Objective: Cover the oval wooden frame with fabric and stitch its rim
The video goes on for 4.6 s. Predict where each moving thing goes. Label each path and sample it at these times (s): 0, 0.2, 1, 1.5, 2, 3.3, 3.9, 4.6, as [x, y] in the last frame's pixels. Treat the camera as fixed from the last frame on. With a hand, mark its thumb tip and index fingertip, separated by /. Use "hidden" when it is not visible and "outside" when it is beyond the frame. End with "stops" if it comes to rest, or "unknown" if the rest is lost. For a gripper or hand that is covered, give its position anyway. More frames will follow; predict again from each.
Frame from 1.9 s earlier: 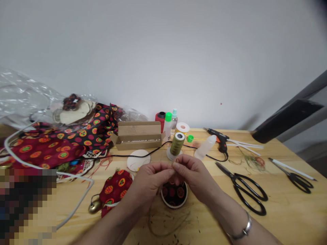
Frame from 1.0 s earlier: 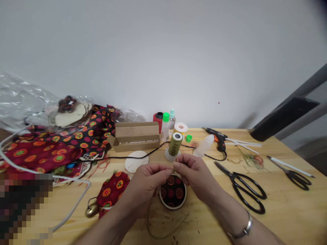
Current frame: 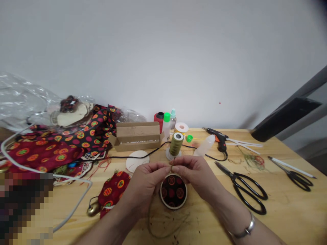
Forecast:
length of olive-green thread: [172, 167] [171, 168] [174, 168] [176, 170] [176, 170] [178, 168] [174, 170] [173, 169]
left hand: [174, 169]/[174, 171] [173, 167]/[174, 170] [173, 169]/[170, 177] [177, 178]/[180, 183] [174, 180]/[178, 183] [162, 159]/[167, 158] [173, 165]/[179, 158] [173, 167]/[176, 169]
right hand: [171, 167]/[172, 167] [171, 167]/[174, 168] [178, 161]/[178, 166] [179, 158]/[179, 166] [178, 159]/[181, 165] [182, 186]/[185, 190] [173, 162]/[175, 166] [172, 164]/[176, 169]

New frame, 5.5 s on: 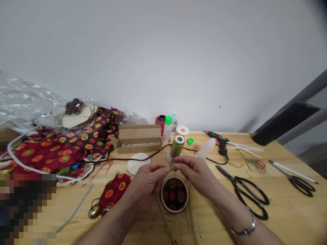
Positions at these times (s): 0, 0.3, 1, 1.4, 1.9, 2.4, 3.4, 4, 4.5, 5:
left hand: [173, 167]/[171, 171] [169, 163]/[167, 170] [168, 163]/[161, 168] [173, 168]/[173, 168] [175, 169]/[176, 170] [176, 170]/[177, 171] [177, 171]/[176, 173] [174, 174]/[171, 172] [170, 178]/[178, 178] [169, 180]/[178, 171]
right hand: [176, 165]/[170, 164] [175, 169]/[176, 179] [173, 199]/[172, 208] [170, 166]/[168, 163] [170, 166]/[171, 167] [173, 165]/[175, 170] [178, 162]/[178, 167] [177, 163]/[178, 168] [177, 162]/[179, 168] [179, 160]/[179, 167]

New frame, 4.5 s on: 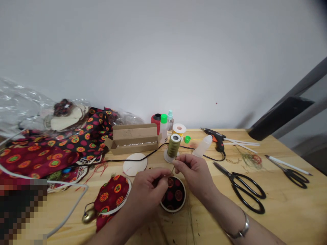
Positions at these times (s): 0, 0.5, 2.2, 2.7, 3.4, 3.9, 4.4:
length of olive-green thread: [173, 170] [173, 168] [176, 170] [217, 182] [171, 175] [172, 172] [172, 172]
left hand: [166, 177]/[175, 178] [166, 180]/[175, 170] [165, 181]/[171, 172] [161, 184]/[167, 179] [161, 163]/[168, 157] [170, 169]/[176, 163] [170, 169]/[174, 169]
right hand: [173, 161]/[175, 167] [175, 159]/[175, 166] [180, 153]/[183, 160] unknown

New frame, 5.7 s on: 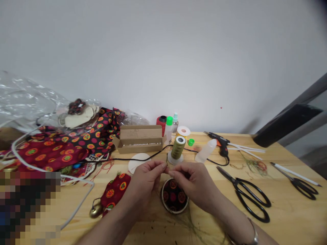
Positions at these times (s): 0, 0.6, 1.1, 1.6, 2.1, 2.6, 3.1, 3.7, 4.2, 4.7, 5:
length of olive-green thread: [168, 169] [169, 174] [171, 169] [175, 168] [176, 171] [172, 168] [174, 169] stops
left hand: [168, 163]/[167, 171] [167, 163]/[163, 166] [172, 164]/[170, 167] [176, 170]/[178, 173] [179, 172]/[183, 171] [174, 167]/[175, 170] [175, 170]/[175, 175] [172, 175]/[172, 174] [171, 178]/[179, 175] [172, 182]/[180, 179] [169, 180]/[176, 174]
right hand: [172, 172]/[172, 182] outside [172, 162]/[174, 160] [175, 163]/[173, 165] [175, 164]/[179, 172] [171, 167]/[173, 168] [175, 165]/[177, 170] [176, 164]/[177, 171] [178, 161]/[178, 168] [178, 159]/[179, 166] [180, 158]/[182, 166]

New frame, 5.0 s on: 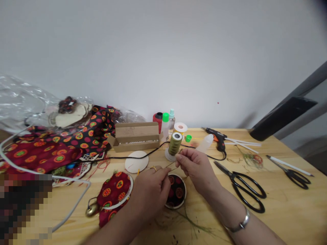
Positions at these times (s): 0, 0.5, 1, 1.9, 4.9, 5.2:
left hand: [166, 177]/[173, 171] [151, 160]/[148, 151] [174, 173]/[172, 157] [171, 170]/[175, 170] [166, 162]/[164, 167] [172, 167]/[173, 172]
right hand: [176, 155]/[179, 162] [176, 156]/[179, 163] [171, 164]/[175, 170] [171, 166]/[174, 172] [188, 173]/[184, 168] [168, 166]/[169, 163]

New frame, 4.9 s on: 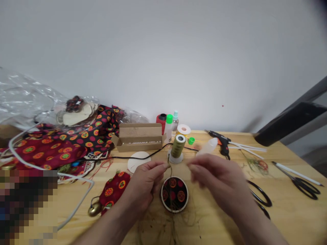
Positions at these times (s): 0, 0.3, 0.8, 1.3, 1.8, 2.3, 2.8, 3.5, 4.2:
length of olive-green thread: [171, 173] [174, 171] [177, 172] [173, 168] [173, 169] [176, 169] stops
left hand: [169, 164]/[167, 168] [175, 169]/[176, 174] [180, 175]/[180, 181] [176, 170]/[179, 172] [178, 170]/[180, 170] [174, 169]/[176, 174] [177, 174]/[174, 172] [171, 176]/[181, 171] [171, 181]/[179, 170]
right hand: [192, 177]/[188, 170] [171, 168]/[172, 165] [174, 162]/[174, 169] [172, 167]/[170, 168] [174, 167]/[177, 170] [176, 165]/[179, 168] [177, 164]/[180, 167] [179, 161]/[180, 167] [179, 159]/[180, 167]

